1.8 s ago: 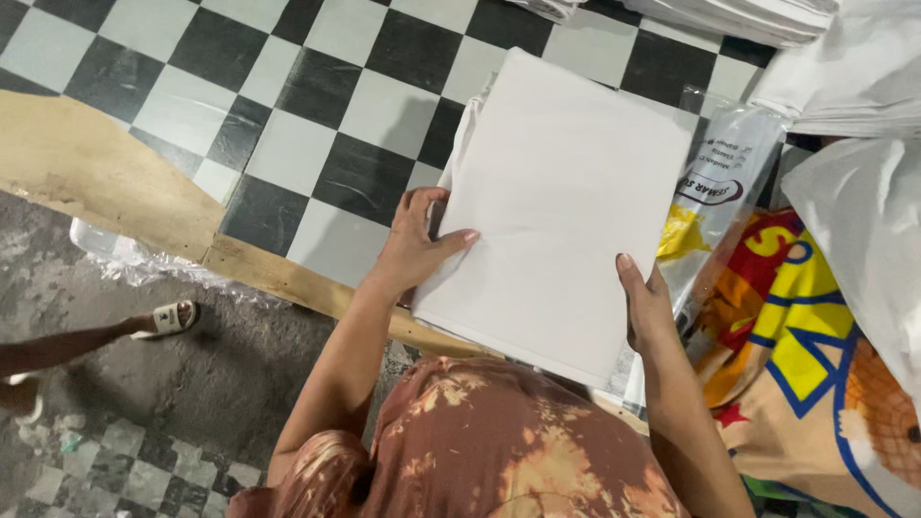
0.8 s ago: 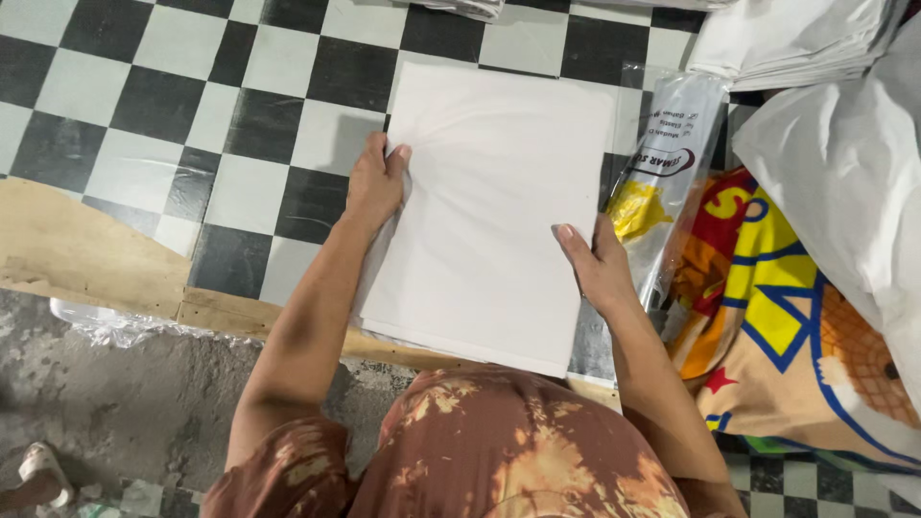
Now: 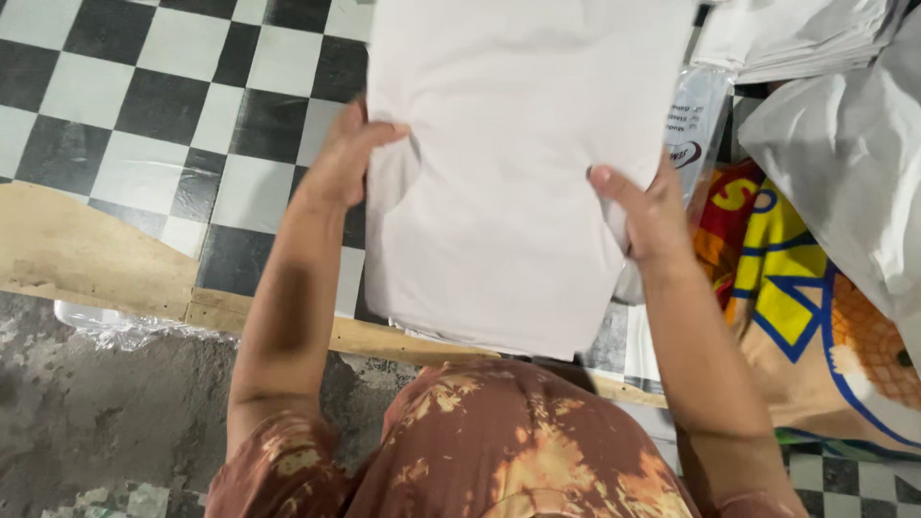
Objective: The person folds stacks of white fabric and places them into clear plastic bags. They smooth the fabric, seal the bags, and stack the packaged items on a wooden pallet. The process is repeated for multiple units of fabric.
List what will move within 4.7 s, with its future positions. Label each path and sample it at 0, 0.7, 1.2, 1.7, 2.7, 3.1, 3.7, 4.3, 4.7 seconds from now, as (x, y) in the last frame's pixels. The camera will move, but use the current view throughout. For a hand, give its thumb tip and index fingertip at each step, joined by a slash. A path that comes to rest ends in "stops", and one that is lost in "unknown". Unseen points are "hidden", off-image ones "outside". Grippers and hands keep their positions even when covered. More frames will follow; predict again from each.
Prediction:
stack of folded white fabric: (515, 170) (509, 191) (485, 212) (485, 212) (534, 211) (574, 205) stops
left hand: (401, 127)/(398, 90) (400, 222)/(391, 182) (445, 191)/(407, 133) (451, 192)/(429, 149) (458, 259)/(421, 201) (649, 435)/(665, 412) (707, 321)/(712, 274) (684, 267)/(676, 244) (740, 339)/(744, 315)
right hand: (595, 175)/(623, 132) (615, 232)/(630, 197) (539, 158)/(566, 103) (458, 202)/(473, 135) (635, 281)/(629, 264) (700, 295)/(717, 296) (740, 275)/(746, 272) (820, 274)/(822, 284) (814, 278)/(816, 287)

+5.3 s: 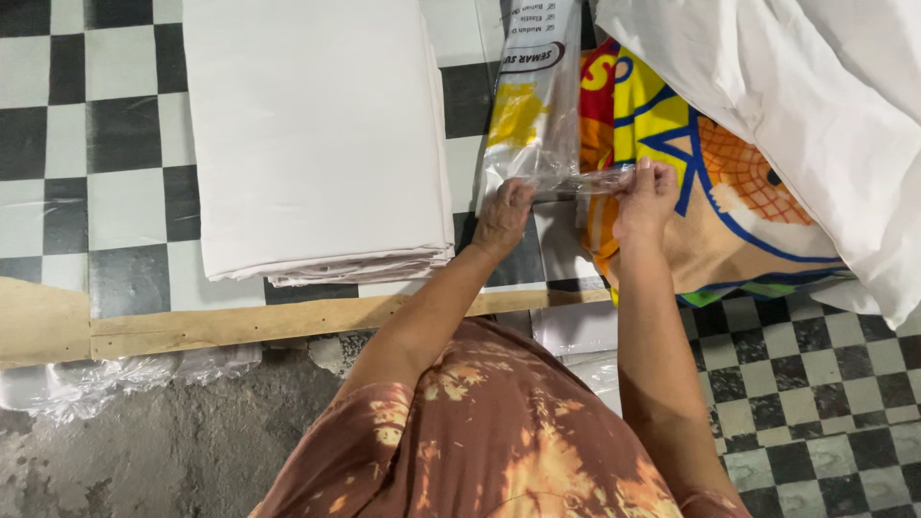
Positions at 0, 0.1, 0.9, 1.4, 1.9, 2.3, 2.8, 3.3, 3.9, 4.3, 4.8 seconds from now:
clear plastic bag: (578, 183) (583, 187) (587, 233) (736, 277) (787, 379) (615, 323) (520, 337) (476, 346) (455, 349) (402, 393) (354, 374)
left hand: (524, 209)/(536, 187) (516, 214)/(542, 186) (540, 190)/(528, 161) (539, 182)/(534, 175) (565, 243)/(551, 206) (601, 311)/(596, 266) (481, 294)/(487, 292) (422, 316)/(424, 320) (352, 336)/(354, 352) (394, 371)/(401, 366) (274, 374)/(271, 361)
right hand: (642, 161)/(641, 169) (632, 161)/(632, 169) (635, 281)/(642, 274) (891, 326)/(883, 340) outside/(918, 392) (628, 264)/(627, 263) (531, 255)/(542, 262) (475, 314)/(490, 308) (566, 308)/(562, 308) (466, 366)/(476, 321) (446, 394)/(442, 371)

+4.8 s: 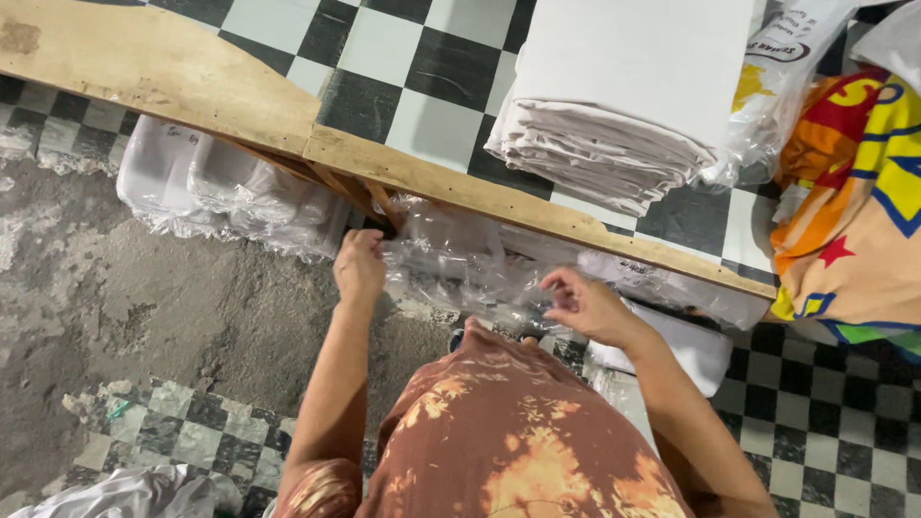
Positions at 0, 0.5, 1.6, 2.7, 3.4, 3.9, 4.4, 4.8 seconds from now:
clear plastic bag: (460, 270) (472, 242) hidden outside outside outside outside outside
left hand: (379, 247)/(380, 234) (334, 255)/(356, 244) outside (470, 27)/outside (454, 128)/(447, 127) (465, 4)/(452, 7) outside outside
right hand: (549, 316)/(549, 294) (597, 242)/(587, 229) outside (654, 50)/(636, 54) (633, 105)/(623, 101) (651, 44)/(647, 43) outside outside

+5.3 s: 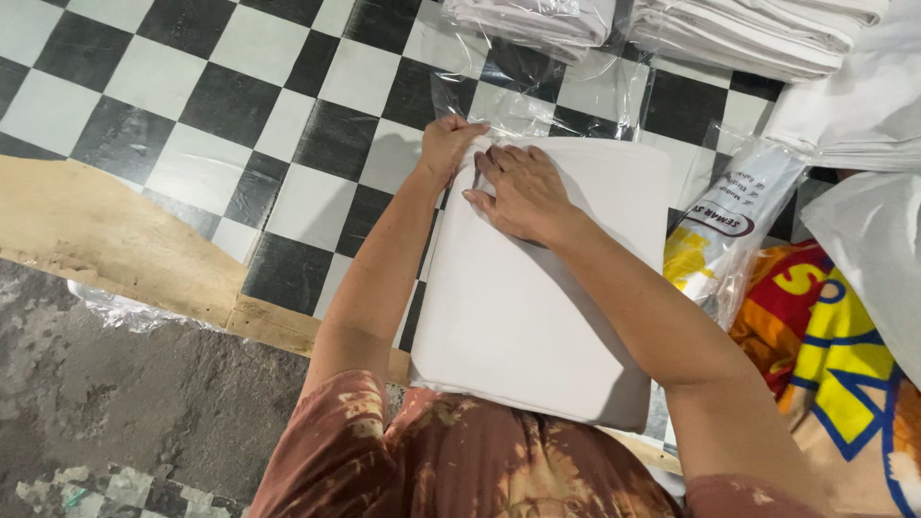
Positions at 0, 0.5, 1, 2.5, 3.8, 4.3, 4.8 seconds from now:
clear plastic bag: (540, 98) (553, 98) (566, 95) (576, 108) (561, 98) (593, 106) (578, 104)
left hand: (485, 126)/(472, 137) (505, 166)/(488, 169) (592, 140)/(578, 133) (666, 197)/(669, 193) (481, 196)/(485, 159) (537, 162)/(557, 143) (496, 171)/(489, 121)
right hand: (471, 192)/(485, 156) (493, 203)/(509, 173) (592, 209)/(603, 164) (666, 229)/(676, 216) (598, 207)/(624, 160) (604, 201)/(631, 160) (668, 172)/(679, 146)

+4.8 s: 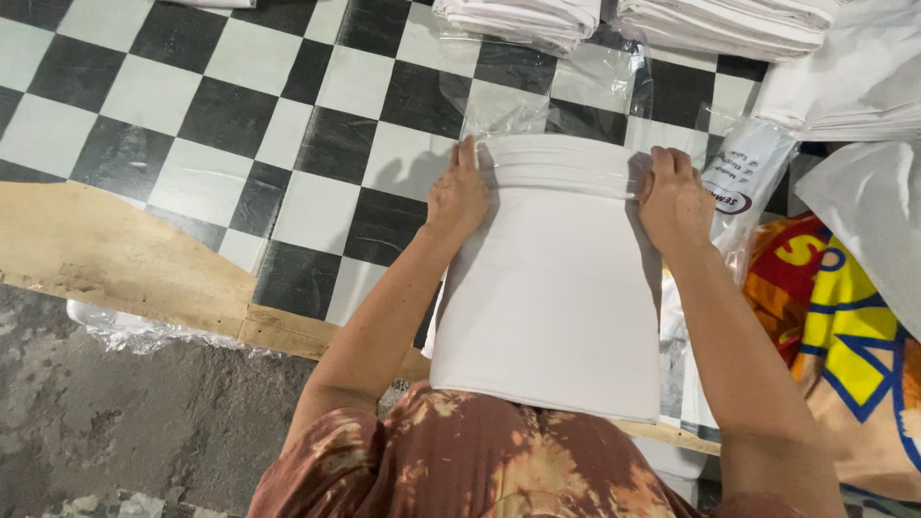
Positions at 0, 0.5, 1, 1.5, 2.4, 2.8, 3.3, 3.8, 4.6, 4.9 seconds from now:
stack of folded white fabric: (550, 276) (550, 276) (555, 298) (556, 299) (560, 283) (560, 283) (560, 283) (550, 290) (542, 292) (541, 300)
clear plastic bag: (554, 115) (569, 155) (564, 158) (565, 158) (574, 143) (578, 144) (570, 204) (555, 208) (548, 198) (546, 204)
left hand: (479, 184)/(469, 136) (469, 224)/(462, 187) (455, 233)/(458, 201) (467, 241)/(470, 239) (551, 236)/(566, 184) (506, 183)/(508, 137) (462, 292)/(445, 240) (434, 261)/(441, 233) (460, 276)/(467, 270) (446, 320)/(453, 312)
right hand: (646, 177)/(655, 151) (660, 252)/(673, 210) (647, 247)/(632, 246) (612, 289)/(602, 283) (603, 246)/(619, 190) (642, 206)/(652, 182) (651, 314)/(666, 263) (647, 293)/(655, 272) (602, 306)/(599, 299) (607, 324)/(608, 316)

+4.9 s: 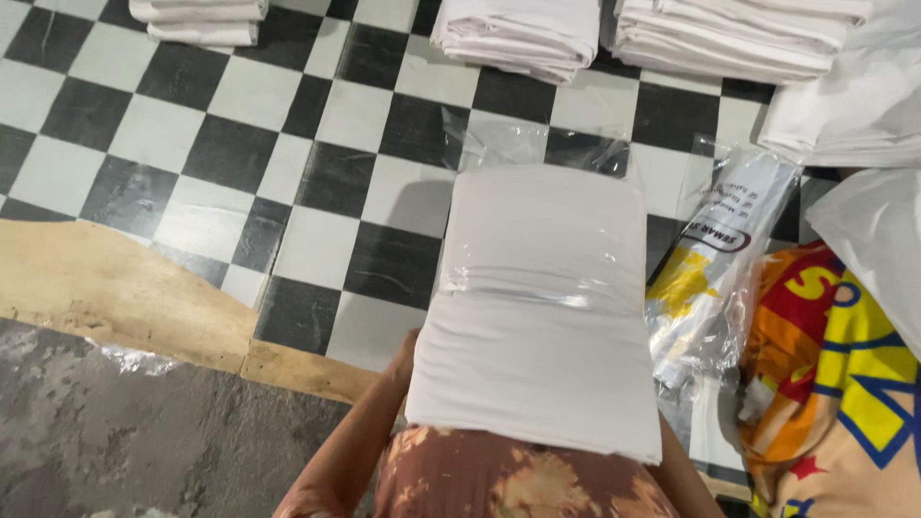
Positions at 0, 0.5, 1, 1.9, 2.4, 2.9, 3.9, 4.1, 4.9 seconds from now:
stack of folded white fabric: (540, 309) (540, 335) (540, 335) (540, 335) (540, 335) (534, 309) (526, 303) (533, 307) (529, 314)
clear plastic bag: (544, 210) (562, 194) (567, 195) (550, 232) (539, 266) (539, 256) (531, 249) (537, 251) (539, 261)
left hand: (446, 329)/(453, 321) (523, 281)/(541, 235) (560, 271)/(570, 210) (442, 306)/(430, 254) (431, 359)/(420, 307) (428, 206)/(448, 207) (420, 222)/(428, 210) (467, 222)/(443, 191) (421, 345)/(430, 320)
right hand: (609, 329)/(610, 320) (592, 296)/(607, 242) (617, 262)/(613, 225) (642, 324)/(643, 276) (625, 375)/(628, 316) (644, 228)/(623, 223) (648, 265)/(629, 252) (633, 238)/(640, 211) (607, 373)/(601, 357)

